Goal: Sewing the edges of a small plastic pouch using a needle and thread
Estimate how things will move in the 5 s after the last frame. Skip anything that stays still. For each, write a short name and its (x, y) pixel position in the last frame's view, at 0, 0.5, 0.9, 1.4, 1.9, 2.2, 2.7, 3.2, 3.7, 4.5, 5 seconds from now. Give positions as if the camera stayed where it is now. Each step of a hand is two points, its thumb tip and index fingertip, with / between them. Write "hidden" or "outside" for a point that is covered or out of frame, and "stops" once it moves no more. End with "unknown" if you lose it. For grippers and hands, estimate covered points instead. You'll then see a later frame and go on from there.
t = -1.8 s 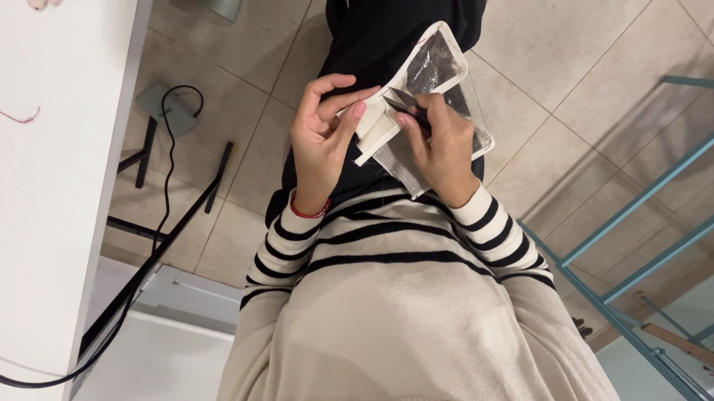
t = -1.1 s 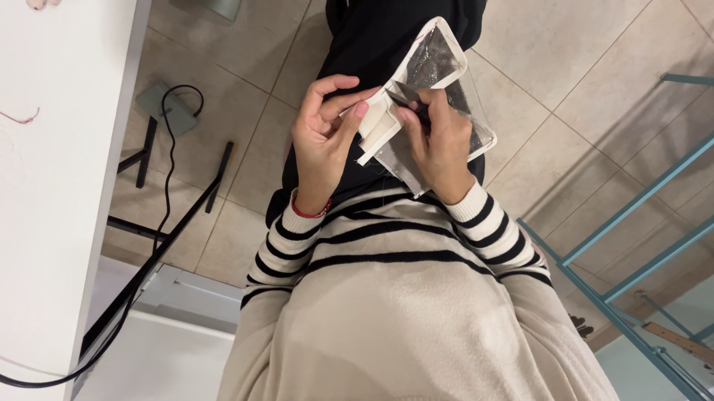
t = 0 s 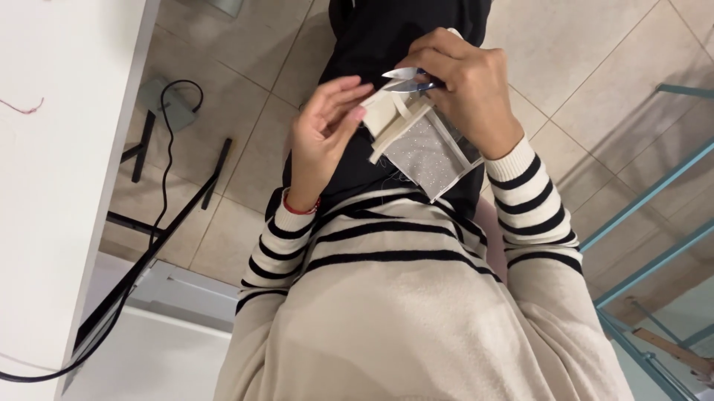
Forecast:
clear plastic pouch with white trim: (424, 128) (432, 103) (439, 97) (440, 96) (439, 97) (440, 97) (435, 103) (421, 120) (411, 125) (410, 112) (418, 111)
thread snips with purple handle: (415, 81) (397, 118) (401, 118) (401, 116) (400, 116) (402, 115) (428, 123) (427, 105) (440, 102) (463, 100) (386, 146)
left hand: (365, 110)/(363, 88) (364, 110)/(370, 95) (369, 112)/(376, 97) (366, 110)/(373, 96) (366, 111)/(373, 97) (369, 113)/(376, 99) (365, 113)/(371, 103) (365, 114)/(369, 100) (336, 122)/(337, 122) (371, 127)/(369, 138) (347, 129)/(350, 134)
right hand: (416, 61)/(399, 63) (390, 125)/(405, 109) (388, 125)/(404, 116) (388, 122)/(403, 113) (386, 124)/(401, 110) (389, 121)/(402, 110) (386, 122)/(410, 95) (409, 77)/(409, 79) (430, 86)/(406, 84) (445, 103)/(416, 99) (375, 156)/(393, 137)

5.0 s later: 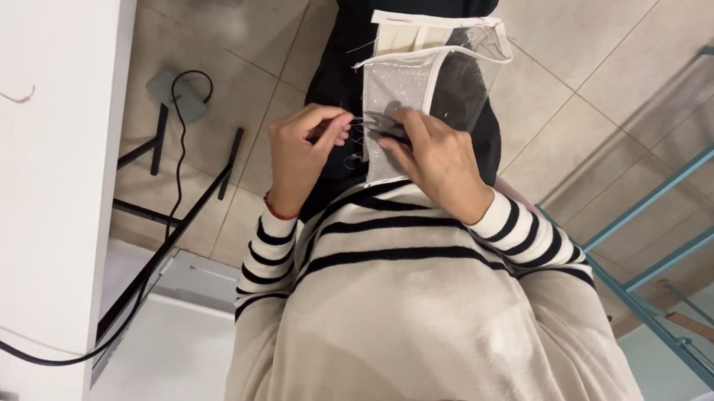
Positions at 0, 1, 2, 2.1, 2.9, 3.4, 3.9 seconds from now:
clear plastic pouch with white trim: (424, 89) (431, 94) (431, 90) (430, 88) (433, 87) (438, 84) (430, 76)
thread snips with purple handle: (390, 128) (394, 139) (392, 135) (396, 144) (387, 151) (380, 156) (382, 117)
left hand: (349, 112)/(351, 117) (369, 132)/(372, 139) (359, 131)/(362, 135) (360, 132)/(363, 136) (351, 153)/(352, 153) (323, 155)/(319, 156) (296, 143)/(293, 141)
right hand: (379, 140)/(398, 119) (398, 154)/(416, 141) (395, 152)/(417, 146) (398, 155)/(425, 147) (396, 164)/(417, 157) (388, 173)/(407, 161) (381, 139)/(399, 115)

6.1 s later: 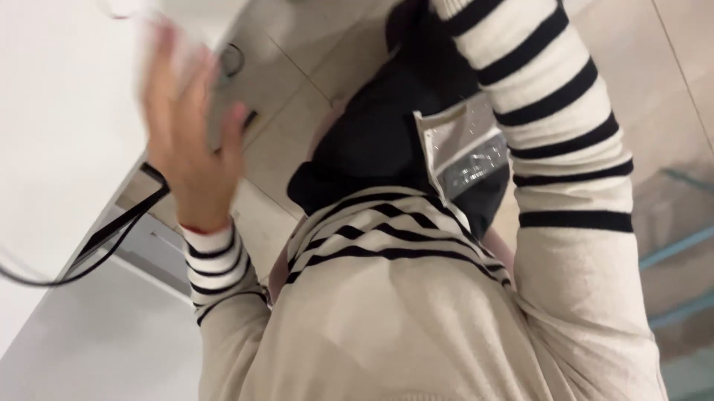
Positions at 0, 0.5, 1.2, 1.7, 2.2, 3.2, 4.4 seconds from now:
clear plastic pouch with white trim: (463, 145) (465, 160) (420, 154) (447, 154) (474, 140) stops
slim pink pen: hidden hidden (590, 131) (540, 142) (494, 156) (499, 152) (510, 141)
left hand: (248, 100)/(213, 50) (436, 164)/(426, 152) (351, 207)/(343, 206) (445, 103)/(444, 93) (432, 111)/(447, 105) (428, 109)/(441, 104) (426, 109)/(446, 99)

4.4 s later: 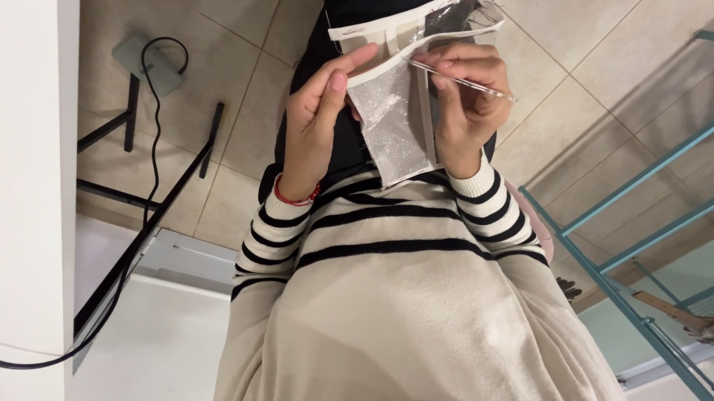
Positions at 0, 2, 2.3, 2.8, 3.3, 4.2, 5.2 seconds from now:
clear plastic pouch with white trim: (407, 95) (414, 99) (414, 98) (413, 100) (413, 100) (430, 107) (433, 100)
thread snips with purple handle: hidden outside (405, 42) (391, 36) (431, 15) (448, 59) (580, 12)
left hand: (344, 75)/(372, 49) (360, 60)/(349, 54) (359, 56)/(351, 53) (361, 61)/(352, 59) (129, 130)/(101, 101) (404, 68)/(412, 72) (384, 67)/(395, 72)
right hand: (439, 70)/(446, 67) (369, 39)/outside (411, 65)/(416, 8) (393, 43)/(435, 18) (443, 32)/outside (442, 83)/(468, 40) (502, 34)/(490, 21)

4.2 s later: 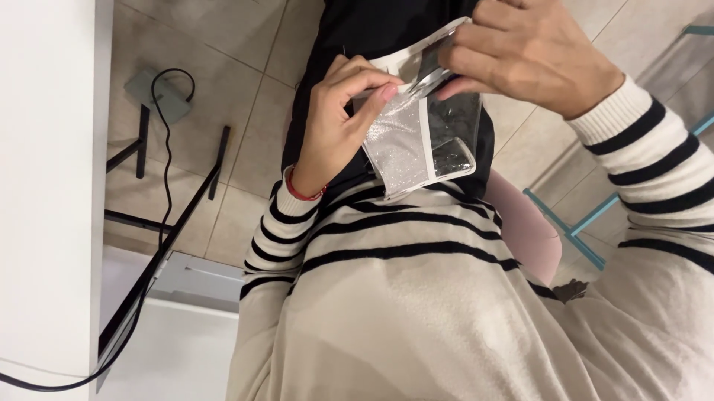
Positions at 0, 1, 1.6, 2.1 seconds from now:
clear plastic pouch with white trim: (422, 120) (424, 114) (429, 148) (431, 171)
thread snips with purple handle: (435, 76) (550, 28) (469, 109) (474, 178)
left hand: (395, 87)/(403, 90) (377, 88)/(388, 91) (444, 129)/(427, 95) (426, 123)/(434, 117)
right hand: (431, 98)/(452, 58) (482, 51)/(470, 41) (467, 79)/(451, 87) (443, 125)/(432, 136)

